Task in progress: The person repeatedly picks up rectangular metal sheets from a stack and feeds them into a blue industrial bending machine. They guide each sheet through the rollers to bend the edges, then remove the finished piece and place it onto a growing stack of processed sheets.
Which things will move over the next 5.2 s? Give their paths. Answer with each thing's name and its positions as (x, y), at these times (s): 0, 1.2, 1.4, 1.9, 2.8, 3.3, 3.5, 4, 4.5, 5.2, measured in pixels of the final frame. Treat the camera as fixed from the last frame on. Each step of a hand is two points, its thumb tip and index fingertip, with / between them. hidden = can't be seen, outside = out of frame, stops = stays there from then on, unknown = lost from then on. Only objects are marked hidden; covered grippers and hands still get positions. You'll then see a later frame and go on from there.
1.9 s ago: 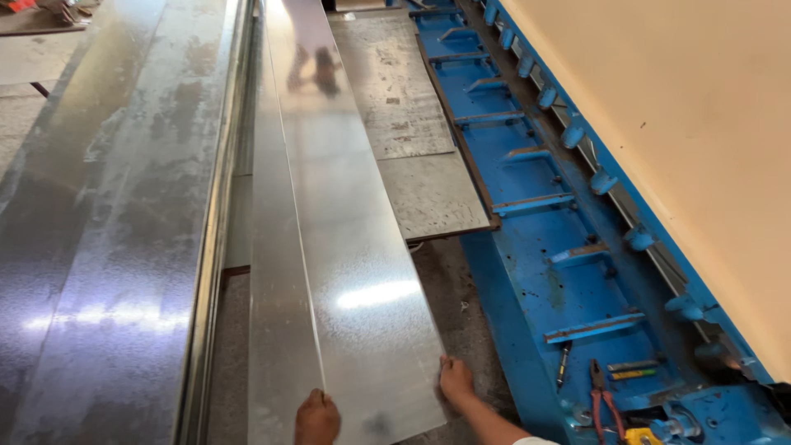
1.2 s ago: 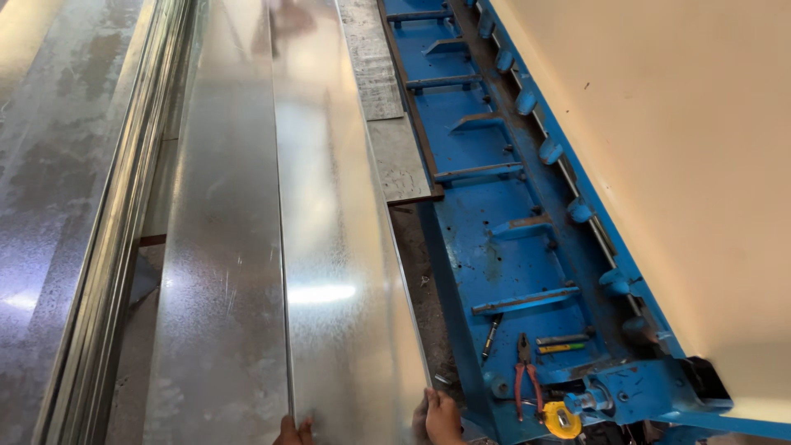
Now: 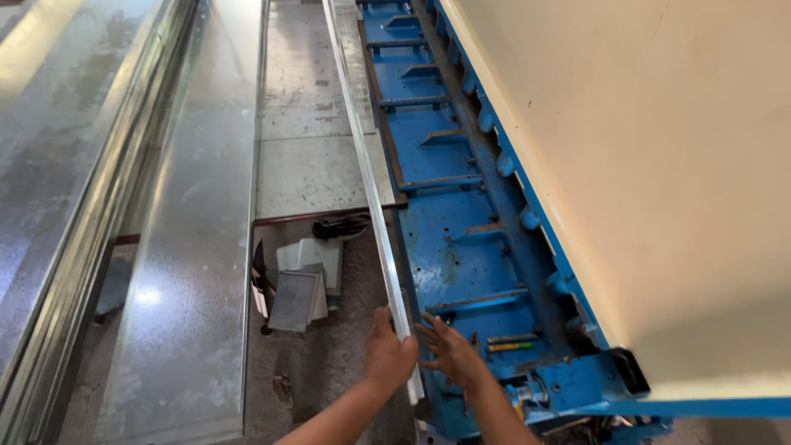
long galvanized metal sheet: (368, 185) (371, 190) (393, 189) (426, 182) (460, 208) (456, 211) (453, 211) (454, 218) (444, 196) (441, 196)
left hand: (407, 338)/(393, 311) (360, 358)/(358, 354) (370, 344)/(369, 345) (433, 336)/(435, 332) (456, 321)/(453, 325) (450, 325)/(446, 332) (449, 321)/(445, 328) (445, 323)/(432, 331) (446, 329)/(443, 334) (448, 329)/(444, 337)
right hand: (431, 325)/(422, 321) (468, 346)/(480, 338) (472, 369)/(479, 360) (496, 361)/(501, 355) (502, 362)/(504, 358) (501, 364)/(501, 359) (503, 364)/(504, 359) (507, 366)/(504, 360) (484, 368)/(501, 355) (496, 375)/(486, 345)

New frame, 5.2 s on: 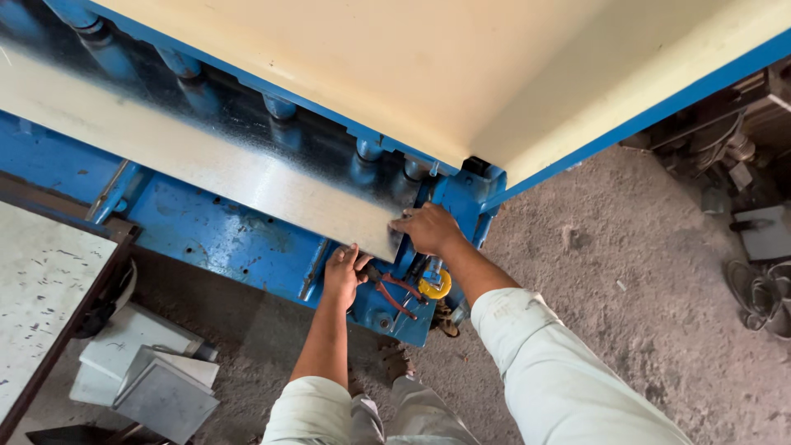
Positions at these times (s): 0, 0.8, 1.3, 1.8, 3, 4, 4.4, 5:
long galvanized metal sheet: (204, 151) (199, 155) (195, 158) (195, 158) (136, 314) outside outside outside
left hand: (353, 244)/(357, 251) (353, 244)/(356, 252) (352, 245)/(355, 250) (351, 246)/(353, 249) (277, 364)/(270, 356) outside outside outside
right hand: (419, 235)/(390, 224) (420, 232)/(395, 230) (420, 230)/(395, 229) (418, 229)/(394, 229) (392, 205)/(393, 197) outside outside outside

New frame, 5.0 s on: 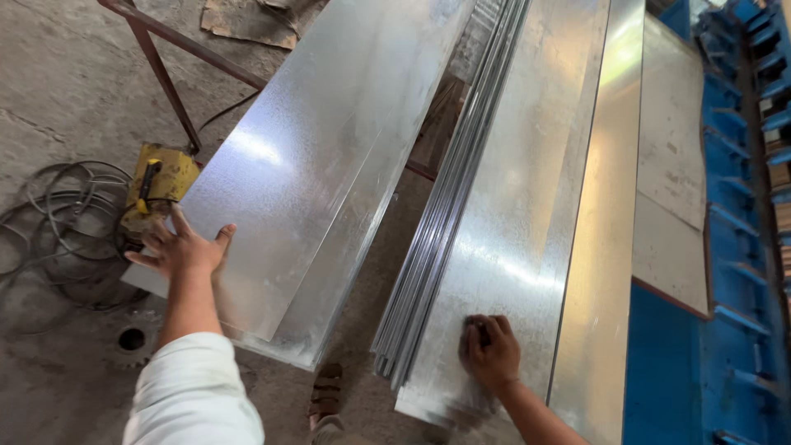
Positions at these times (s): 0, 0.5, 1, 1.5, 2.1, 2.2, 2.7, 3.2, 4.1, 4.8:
long galvanized metal sheet: (315, 155) (344, 162) (348, 133) (362, 220) (362, 220) (362, 220) (362, 220) (362, 220) (362, 220) hidden
long galvanized metal sheet: (606, 222) (606, 222) (606, 222) (606, 222) (606, 222) (581, 267) (573, 278) (586, 268) (635, 295) (680, 281)
left hand: (232, 231)/(169, 208) (271, 263)/(211, 238) (275, 272)/(230, 250) (434, 289)/(425, 266) (547, 430)/(533, 427) (537, 429)/(523, 427) (526, 420)/(516, 423) (553, 442)/outside outside outside
right hand: (474, 326)/(475, 317) (474, 327)/(475, 317) (474, 331)/(477, 316) (575, 412)/(575, 403) outside outside outside outside outside outside

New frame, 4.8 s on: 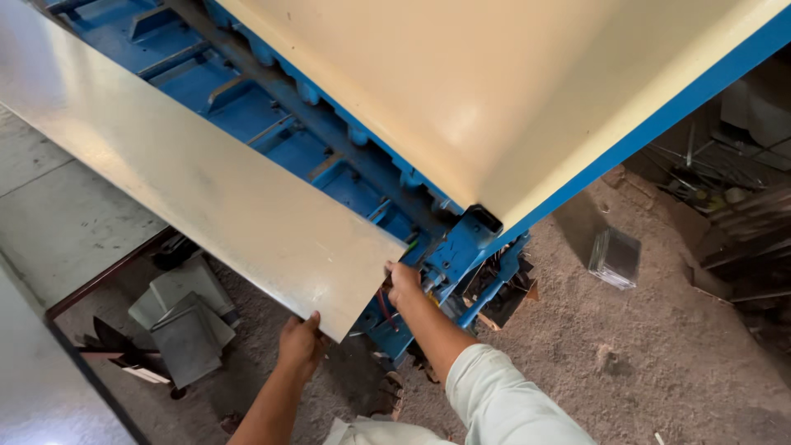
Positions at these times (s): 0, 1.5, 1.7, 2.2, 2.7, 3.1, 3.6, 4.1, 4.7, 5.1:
long galvanized metal sheet: (204, 185) (270, 139) (274, 140) (285, 134) (296, 141) (295, 135) (283, 126) (279, 126) stops
left hand: (316, 313)/(318, 312) (374, 258)/(366, 263) (374, 256)/(367, 260) (380, 243)/(376, 244) (372, 244)/(370, 243) (374, 246)/(371, 245) (376, 256)/(376, 260) (367, 248)/(373, 252) stops
right hand: (386, 257)/(386, 258) (409, 251)/(407, 240) (406, 245)/(407, 234) (405, 244)/(408, 233) (407, 238)/(410, 231) (408, 236)/(413, 232) (409, 238)/(413, 234) (408, 238)/(412, 227) (406, 236)/(415, 236) (406, 235)/(416, 238)

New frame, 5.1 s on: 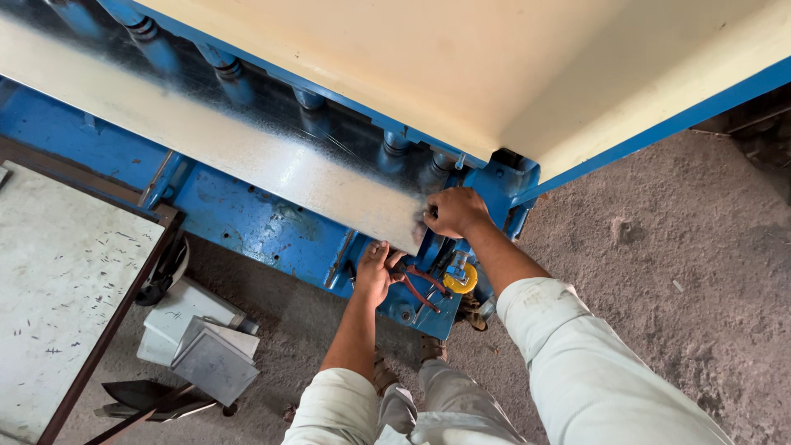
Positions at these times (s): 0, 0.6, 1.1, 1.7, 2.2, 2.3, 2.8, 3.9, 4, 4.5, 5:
long galvanized metal sheet: (222, 133) (236, 134) (238, 138) (233, 146) (250, 149) (254, 165) (223, 266) outside outside outside outside
left hand: (384, 242)/(385, 243) (384, 242)/(386, 243) (383, 244)/(386, 244) (388, 244)/(391, 246) (391, 238)/(390, 248) (389, 246)/(387, 252) (349, 342)/(337, 324) outside outside outside outside
right hand: (427, 218)/(437, 217) (427, 219)/(437, 217) (425, 221)/(435, 217) (430, 221)/(441, 219) (430, 222)/(444, 217) (432, 216)/(443, 211) (392, 231)/(401, 228) outside outside outside outside

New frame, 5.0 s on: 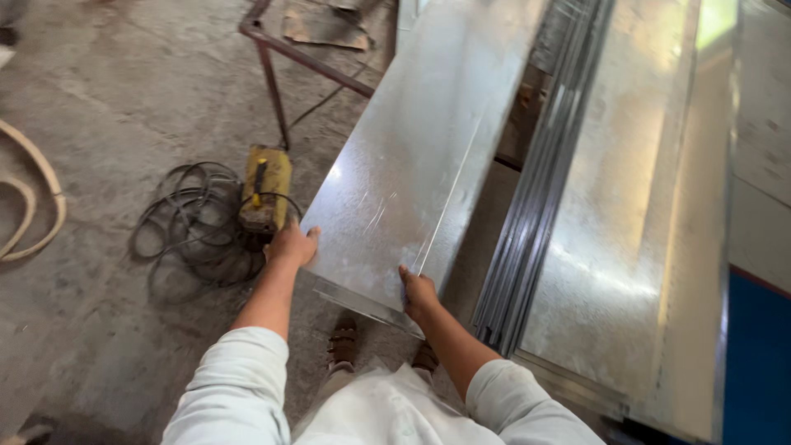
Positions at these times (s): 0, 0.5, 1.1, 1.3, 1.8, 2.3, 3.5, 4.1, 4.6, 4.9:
long galvanized metal sheet: (414, 148) (417, 180) (421, 152) (421, 152) (421, 152) (421, 152) (421, 152) hidden hidden hidden
long galvanized metal sheet with dashed marks: (695, 222) (695, 222) (695, 222) (695, 222) (700, 258) (724, 271) outside outside outside outside
left hand: (320, 227)/(292, 216) (351, 276)/(318, 253) (401, 251)/(384, 231) (485, 290)/(480, 275) (580, 370)/(566, 340) (552, 371)/(542, 342) (691, 443)/(678, 410) outside outside/(782, 418) (702, 410)/(661, 382)
right hand: (406, 263)/(403, 272) (449, 320)/(467, 312) (450, 340)/(447, 326) (502, 368)/(496, 355) outside outside (769, 414)/(758, 416) (758, 422)/(758, 420) outside outside

